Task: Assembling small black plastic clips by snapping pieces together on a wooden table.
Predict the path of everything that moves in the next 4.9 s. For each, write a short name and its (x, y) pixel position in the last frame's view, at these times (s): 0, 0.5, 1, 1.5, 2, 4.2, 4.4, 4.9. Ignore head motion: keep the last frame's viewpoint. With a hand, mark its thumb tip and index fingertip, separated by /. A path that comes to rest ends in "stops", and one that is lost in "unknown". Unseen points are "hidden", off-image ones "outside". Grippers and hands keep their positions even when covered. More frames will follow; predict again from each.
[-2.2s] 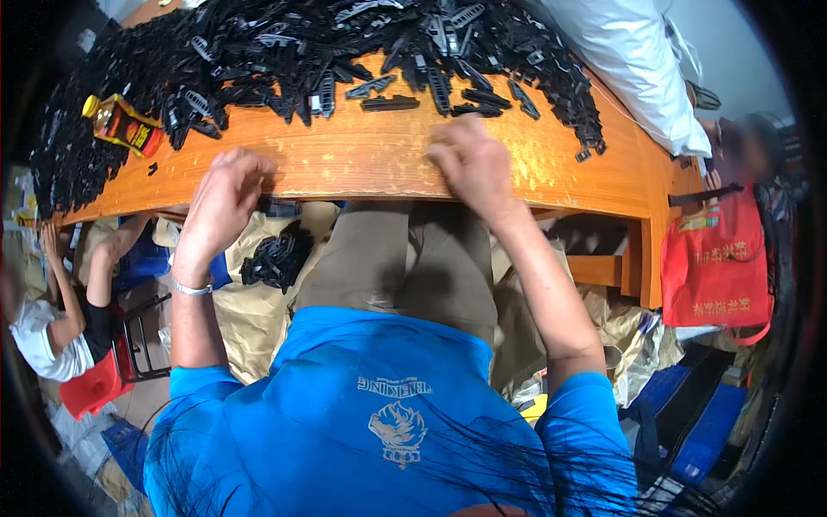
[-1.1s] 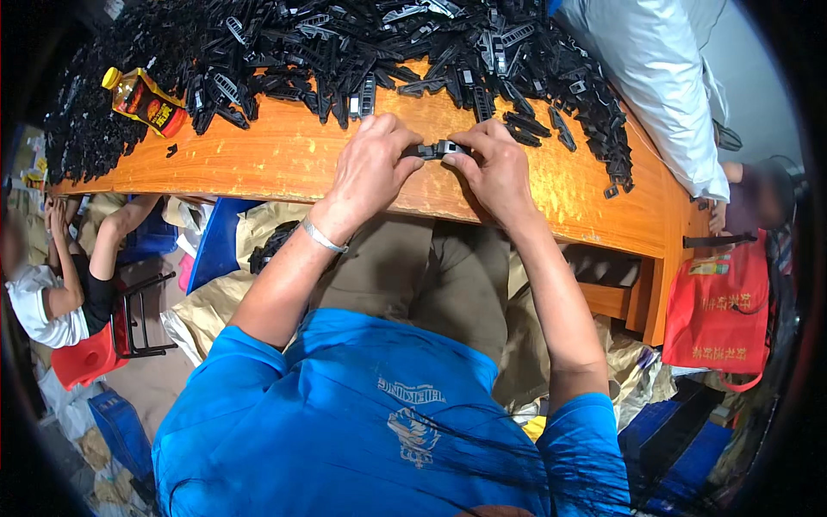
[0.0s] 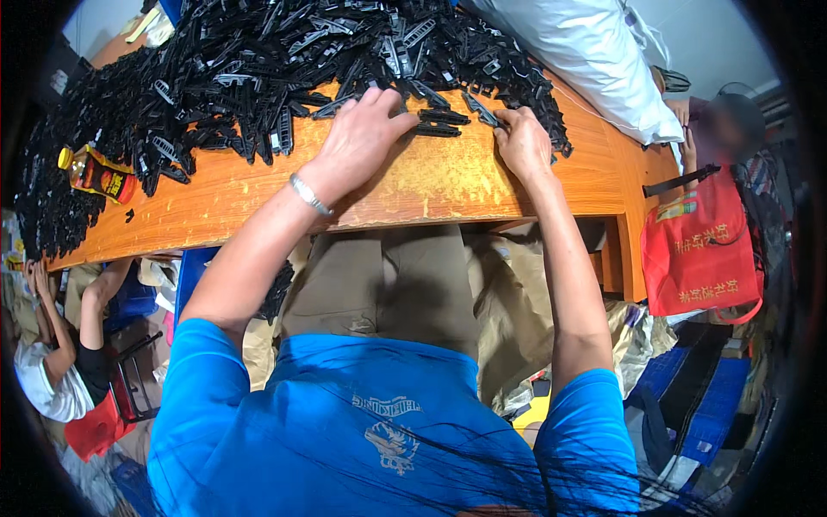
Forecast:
long black plastic clip body: (386, 119) (379, 125) (384, 169) (385, 170) (392, 167) (441, 159) (435, 166) (421, 181)
small black plastic clip piece: (547, 160) (547, 161) (479, 165) (458, 155) (410, 195) (503, 154) (505, 157) (447, 186)
left hand: (385, 133)/(410, 118) (379, 138)/(380, 121) (372, 176)/(372, 162) (379, 171)/(375, 144) (399, 187)/(399, 178) (427, 180)/(433, 170) (421, 174)/(436, 161) (406, 184)/(404, 172)
right hand: (499, 129)/(500, 116) (551, 156)/(554, 146) (494, 166)/(477, 150) (460, 159)/(466, 152) (408, 203)/(411, 182) (499, 163)/(505, 148) (499, 163)/(507, 149) (447, 194)/(450, 178)

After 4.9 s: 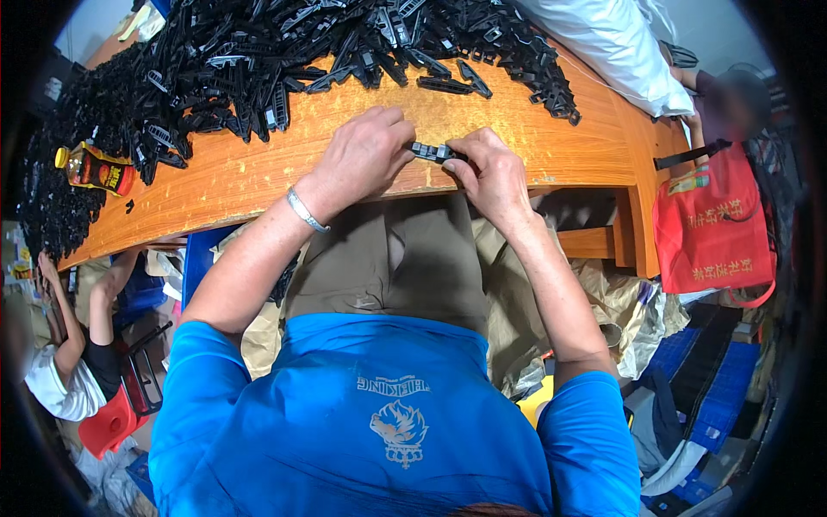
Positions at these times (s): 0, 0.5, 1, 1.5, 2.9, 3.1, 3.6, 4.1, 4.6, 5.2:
long black plastic clip body: (423, 151) (373, 159) hidden hidden hidden hidden hidden hidden hidden hidden
small black plastic clip piece: (450, 154) (387, 158) hidden hidden hidden hidden hidden hidden hidden hidden
long black plastic clip body: (443, 85) (443, 85) (443, 85) (443, 85) (443, 85) (443, 85) (425, 121) (314, 169) hidden hidden
small black plastic clip piece: hidden hidden (538, 100) (527, 104) (458, 149) (461, 151) (457, 116) (328, 168) hidden hidden
long black plastic clip body: (473, 79) (473, 79) (473, 79) (473, 79) (473, 79) (473, 79) (473, 79) (473, 79) (481, 89) (461, 123)
small black plastic clip piece: hidden hidden hidden hidden hidden hidden hidden hidden (557, 102) (502, 142)
long black plastic clip body: (439, 71) (439, 71) (439, 71) (439, 71) (439, 71) (439, 71) (439, 71) (439, 71) (433, 78) (426, 85)
left hand: (408, 155)/(405, 142) (351, 166)/(346, 153) (414, 111)/(417, 89) (453, 110)/(432, 101) (444, 153)/(444, 137) (448, 163)/(438, 158) (416, 132)/(409, 121) (295, 179)/(292, 164) (463, 95)/(477, 82) (459, 132)/(469, 117)
right hand: (451, 164)/(453, 147) (402, 166)/(401, 151) (547, 111)/(544, 98) (526, 121)/(527, 120) (465, 164)/(472, 158) (455, 166)/(460, 146) (456, 127)/(457, 112) (467, 140)/(468, 126) (564, 118)/(554, 105) (499, 150)/(509, 137)

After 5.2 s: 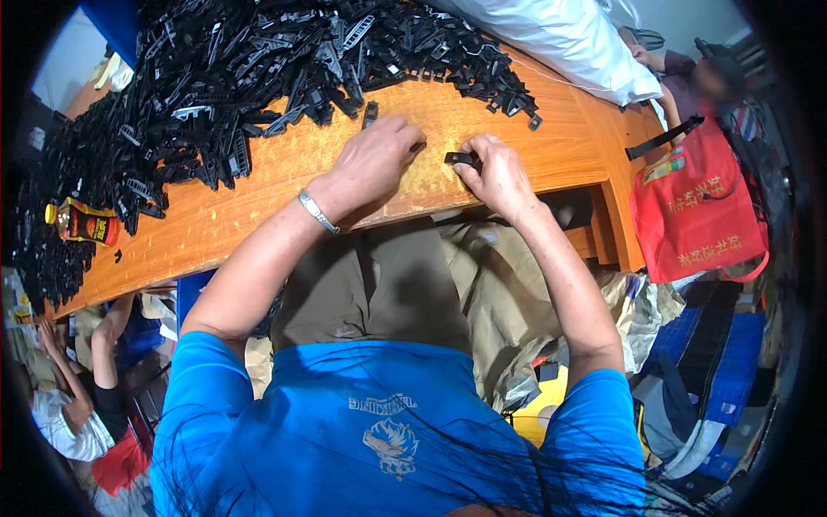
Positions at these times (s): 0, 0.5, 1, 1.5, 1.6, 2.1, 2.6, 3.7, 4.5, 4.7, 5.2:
long black plastic clip body: (416, 146) (385, 149) (374, 147) hidden hidden hidden hidden hidden hidden hidden hidden
small black plastic clip piece: (460, 159) (416, 141) (386, 143) hidden hidden hidden hidden hidden hidden hidden hidden
long black plastic clip body: (370, 116) (364, 120) (364, 120) (364, 120) (364, 120) (384, 135) (391, 162) hidden hidden hidden hidden
small black plastic clip piece: hidden hidden hidden hidden hidden (433, 145) (453, 143) hidden hidden hidden hidden
long black plastic clip body: hidden hidden hidden hidden hidden hidden hidden hidden (352, 140) (357, 138) (328, 172)
small black plastic clip piece: hidden hidden hidden hidden hidden hidden hidden hidden (438, 115) (443, 117) (429, 148)
long black plastic clip body: hidden hidden hidden hidden hidden hidden hidden (266, 134) (266, 134) (273, 135) (297, 138)
left hand: (413, 156)/(422, 140) (376, 157)/(371, 144) (366, 159)/(358, 151) (236, 215)/(241, 193) (294, 170)/(301, 149) (374, 157)/(386, 137) (380, 168)/(379, 152) (222, 217)/(227, 194) (344, 146)/(349, 130) (344, 142)/(348, 129) (322, 181)/(311, 167)
right hand: (458, 168)/(466, 153) (421, 155)/(421, 138) (386, 156)/(384, 143) (506, 114)/(496, 102) (508, 111)/(499, 101) (441, 154)/(431, 141) (459, 149)/(454, 140) (461, 116)/(457, 104) (445, 120)/(437, 107) (444, 121)/(439, 112) (444, 147)/(436, 139)

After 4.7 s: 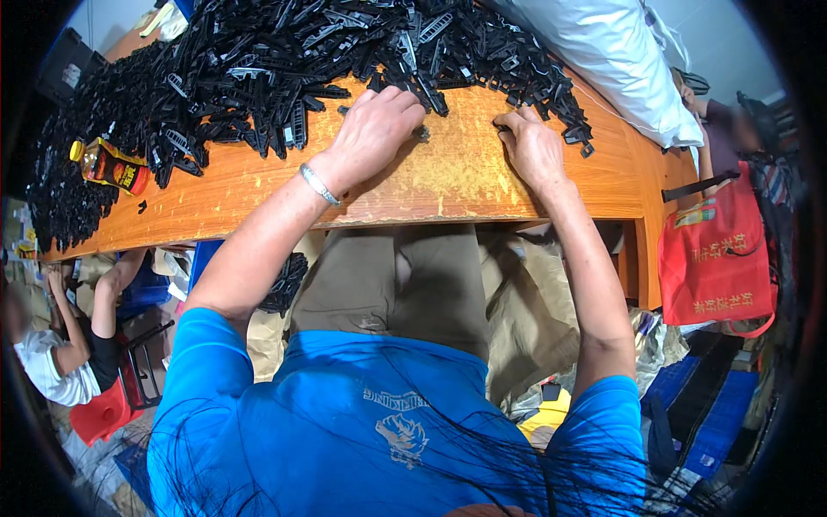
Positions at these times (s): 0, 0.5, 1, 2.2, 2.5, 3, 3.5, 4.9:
long black plastic clip body: (420, 132) (386, 159) (385, 167) hidden hidden hidden hidden hidden
small black plastic clip piece: (503, 128) (486, 155) (417, 160) hidden hidden hidden hidden hidden
long black plastic clip body: (345, 111) (362, 120) (362, 120) (372, 129) (381, 130) (381, 159) (373, 160) (366, 164)
small black plastic clip piece: hidden (519, 119) (519, 119) (518, 126) (503, 127) (413, 161) (387, 220) (391, 140)
left hand: (406, 133)/(413, 121) (378, 167)/(370, 151) (376, 175)/(372, 164) (370, 138)/(365, 124) (399, 145)/(385, 123) (375, 172)/(367, 151) (379, 222)/(378, 209) (358, 172)/(354, 163)
right hand: (503, 132)/(500, 122) (501, 157)/(494, 148) (419, 170)/(416, 152) (513, 134)/(529, 124) (505, 134)/(517, 131) (414, 180)/(419, 174) (389, 232)/(393, 213) (385, 155)/(389, 140)

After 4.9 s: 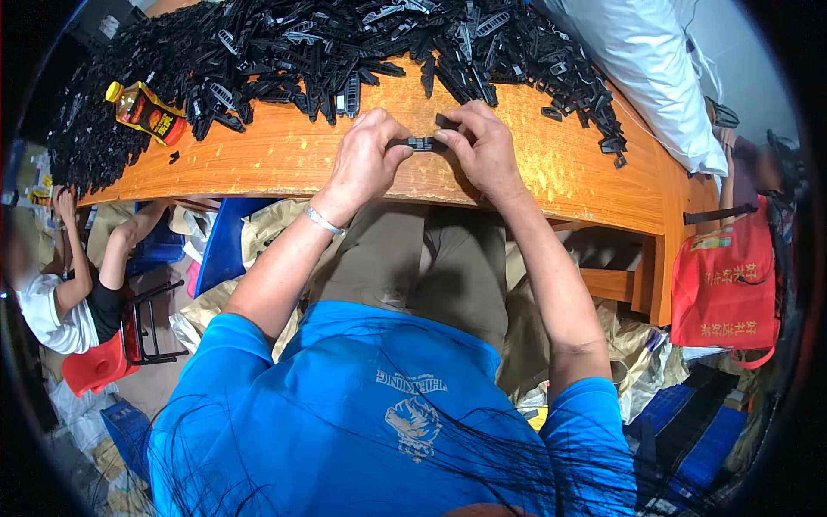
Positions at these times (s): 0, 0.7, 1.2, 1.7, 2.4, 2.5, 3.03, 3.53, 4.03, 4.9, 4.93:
long black plastic clip body: (415, 143) (417, 143) (391, 153) hidden hidden hidden hidden hidden hidden hidden hidden
small black plastic clip piece: (447, 123) (449, 138) (406, 151) hidden hidden hidden hidden hidden hidden hidden hidden
long black plastic clip body: (428, 75) (428, 75) (428, 75) (428, 75) (429, 103) (434, 120) (434, 156) (409, 164) (320, 203) hidden hidden
small black plastic clip piece: hidden hidden hidden (545, 113) (506, 145) (504, 147) (492, 167) (440, 163) (331, 207) hidden hidden
long black plastic clip body: hidden hidden (452, 86) (452, 86) (460, 120) (469, 130) (481, 139) (481, 139) (481, 139) (474, 159) (473, 156)
left hand: (405, 150)/(403, 140) (405, 152)/(403, 141) (375, 159)/(372, 149) (404, 105)/(397, 88) (417, 118)/(414, 114) (417, 135)/(419, 131) (421, 178)/(428, 168) (397, 174)/(395, 159) (292, 202)/(300, 181) (462, 165)/(458, 158) (459, 165)/(455, 158)
right hand: (435, 137)/(440, 124) (442, 149)/(446, 133) (415, 156)/(418, 142) (553, 119)/(547, 106) (493, 150)/(506, 141) (494, 155)/(506, 144) (487, 176)/(493, 161) (440, 174)/(441, 155) (410, 195)/(409, 182) (525, 134)/(539, 125) (521, 138)/(536, 130)

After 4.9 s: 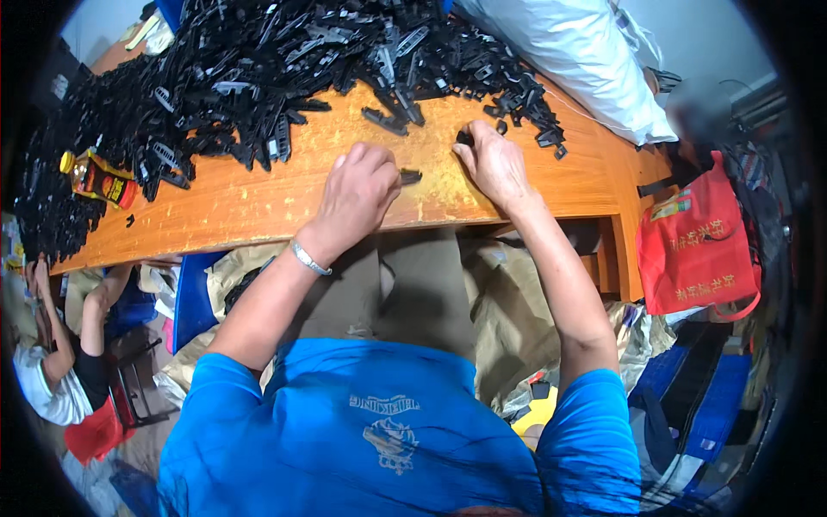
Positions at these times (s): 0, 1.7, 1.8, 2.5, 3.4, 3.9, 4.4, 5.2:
long black plastic clip body: (384, 121) (391, 129) (391, 129) (375, 169) hidden hidden hidden hidden
small black plastic clip piece: hidden (459, 146) (452, 153) (409, 161) hidden hidden hidden hidden
long black plastic clip body: hidden hidden hidden hidden hidden (398, 123) (386, 152) (380, 158)
small black plastic clip piece: hidden hidden hidden hidden (492, 104) (457, 140) (437, 157) (430, 158)
left hand: (395, 187)/(389, 181) (397, 136)/(382, 130) (394, 140)/(379, 134) (372, 175)/(363, 165) (327, 160)/(333, 139) (388, 127)/(388, 117) (381, 163)/(373, 152) (368, 167)/(362, 154)
right hand: (456, 148)/(470, 136) (464, 153)/(462, 138) (455, 160)/(455, 145) (405, 172)/(408, 155) (492, 112)/(493, 99) (464, 147)/(461, 136) (444, 164)/(437, 147) (424, 170)/(429, 156)

